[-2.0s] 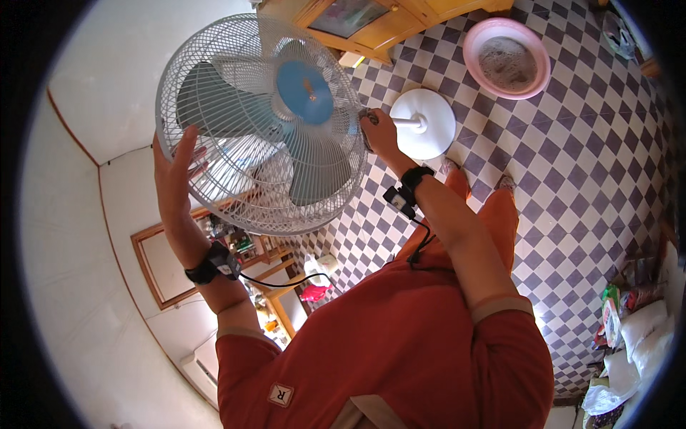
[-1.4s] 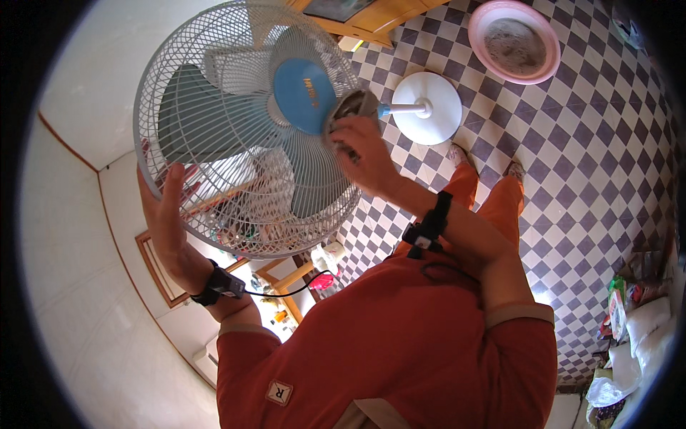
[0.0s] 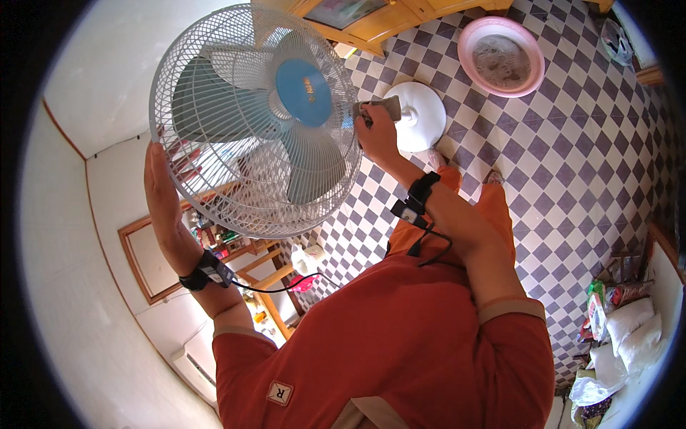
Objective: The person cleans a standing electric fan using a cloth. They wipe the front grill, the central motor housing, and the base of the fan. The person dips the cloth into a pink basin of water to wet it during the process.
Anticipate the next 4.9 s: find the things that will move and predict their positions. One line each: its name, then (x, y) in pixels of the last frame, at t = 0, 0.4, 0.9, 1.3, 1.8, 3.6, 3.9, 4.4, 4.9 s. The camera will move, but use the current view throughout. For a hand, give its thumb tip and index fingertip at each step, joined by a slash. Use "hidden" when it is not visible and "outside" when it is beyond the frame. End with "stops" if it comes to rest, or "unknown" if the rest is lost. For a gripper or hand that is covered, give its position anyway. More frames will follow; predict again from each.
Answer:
gray-brown cleaning cloth: (375, 112) (365, 80) (358, 75) (343, 81) (357, 76) (347, 126) (329, 151) (321, 149) (343, 119)
left hand: (155, 148)/(170, 135) (157, 151)/(168, 136) (152, 150)/(164, 136) (152, 155)/(162, 141) (154, 154)/(166, 138) stops
right hand: (360, 117)/(363, 106) (348, 98)/(345, 86) (339, 87)/(336, 74) (338, 93)/(334, 79) (341, 90)/(338, 78) (335, 115)/(343, 111) (316, 145)/(321, 137) (309, 155)/(308, 146) (340, 118)/(349, 109)

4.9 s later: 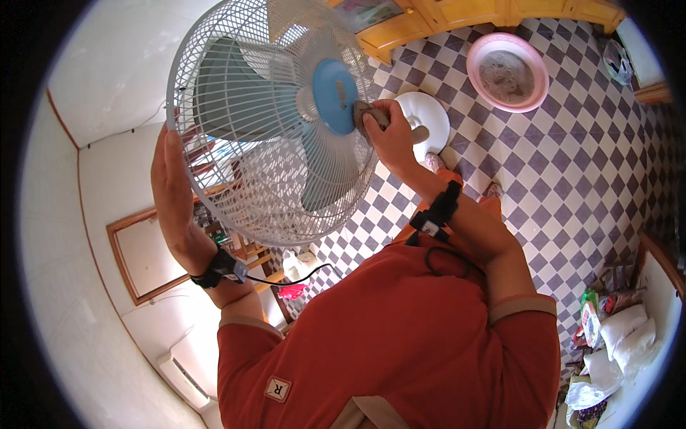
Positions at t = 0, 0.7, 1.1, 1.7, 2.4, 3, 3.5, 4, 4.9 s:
gray-brown cleaning cloth: (371, 119) (372, 32) (363, 49) (435, 75) (433, 95) (394, 75) (381, 45) (385, 60) (374, 49)
left hand: (170, 135)/(185, 117) (172, 148)/(177, 126) (177, 143)/(177, 122) (180, 141)/(183, 117) (178, 145)/(182, 120) (187, 163)/(181, 133) (180, 164)/(180, 144) (176, 162)/(178, 146) (177, 169)/(179, 154)
right hand: (369, 118)/(376, 109) (373, 23)/(375, 23) (365, 47)/(372, 44) (427, 75)/(422, 64) (435, 77)/(426, 75) (369, 68)/(372, 62) (369, 56)/(370, 52) (380, 70)/(379, 65) (364, 53)/(363, 49)

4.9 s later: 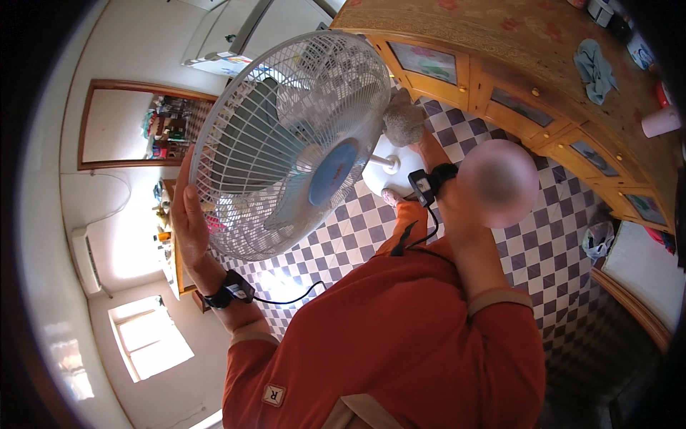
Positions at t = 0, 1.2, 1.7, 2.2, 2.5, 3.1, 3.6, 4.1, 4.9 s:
gray-brown cleaning cloth: (402, 120) (405, 119) (405, 119) (405, 112) (409, 114) (406, 114) (416, 117) (413, 110) (399, 135)
right hand: (392, 117)/(394, 113) (397, 127)/(397, 117) (408, 130)/(400, 121) (405, 123)/(399, 115) (404, 124)/(400, 115) (397, 121)/(399, 112) (402, 119)/(405, 112) (405, 100)/(398, 93) (403, 115)/(392, 114)

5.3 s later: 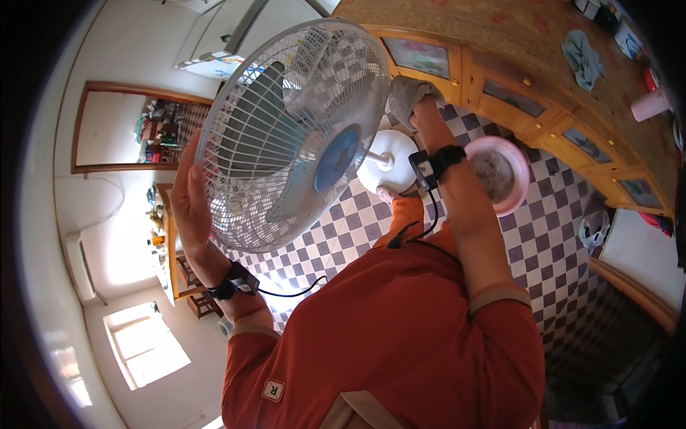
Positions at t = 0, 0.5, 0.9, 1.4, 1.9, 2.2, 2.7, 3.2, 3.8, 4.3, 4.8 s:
gray-brown cleaning cloth: (408, 97) (412, 90) (417, 90) (406, 108) (406, 122) (408, 90) (397, 105) (405, 110) (392, 85) (398, 82) (387, 113)
left hand: (195, 166)/(198, 137) (208, 169)/(203, 141) (210, 175)/(205, 149) (213, 170)/(207, 142) (219, 160)/(212, 133) (215, 166)/(208, 137) (211, 164)/(207, 135) (211, 166)/(207, 141) (198, 183)/(195, 166) (201, 176)/(195, 155) (197, 167)/(199, 141)
right hand: (412, 85)/(403, 79) (411, 90)/(407, 84) (413, 85)/(410, 79) (406, 101)/(401, 95) (407, 101)/(402, 96) (404, 94)/(402, 80) (393, 95)/(390, 87) (405, 97)/(397, 97) (378, 99)/(382, 94) (376, 96)/(383, 93) (384, 100)/(382, 96)

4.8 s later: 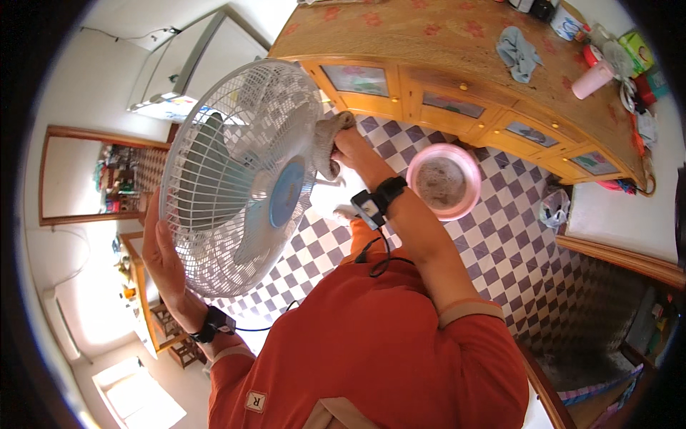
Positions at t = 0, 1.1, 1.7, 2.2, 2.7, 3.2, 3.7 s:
gray-brown cleaning cloth: (330, 139) (331, 135) (336, 140) (332, 126) (329, 145) (335, 127) (332, 123)
left hand: (159, 221)/(157, 194) (155, 236)/(151, 209) unknown
right hand: (326, 127)/(324, 124) (332, 119)/(327, 116) (337, 124)/(331, 123) (331, 109)/(325, 108) (323, 134)/(318, 134) (339, 115)/(332, 113) (328, 110)/(323, 111)

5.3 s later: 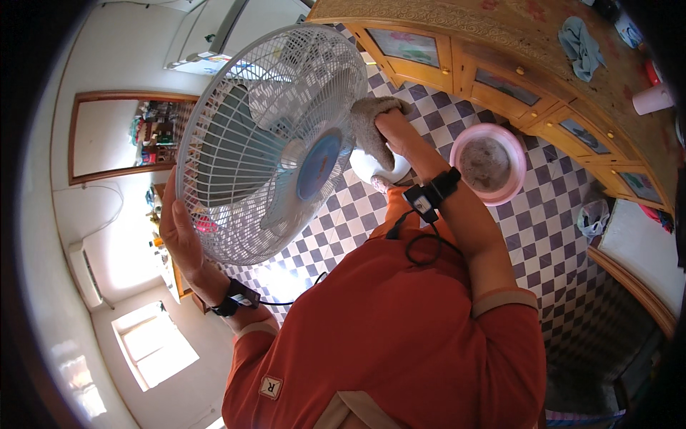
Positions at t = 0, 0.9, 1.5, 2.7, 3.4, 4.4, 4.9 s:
gray-brown cleaning cloth: (372, 123) (371, 104) (373, 94) (369, 104) (369, 116) (372, 86) (369, 117)
right hand: (365, 116)/(361, 110) (368, 93)/(364, 91) (370, 82)/(362, 80) (367, 99)/(363, 94) (366, 104)/(361, 97) (369, 74)/(366, 68) (370, 100)/(361, 95)

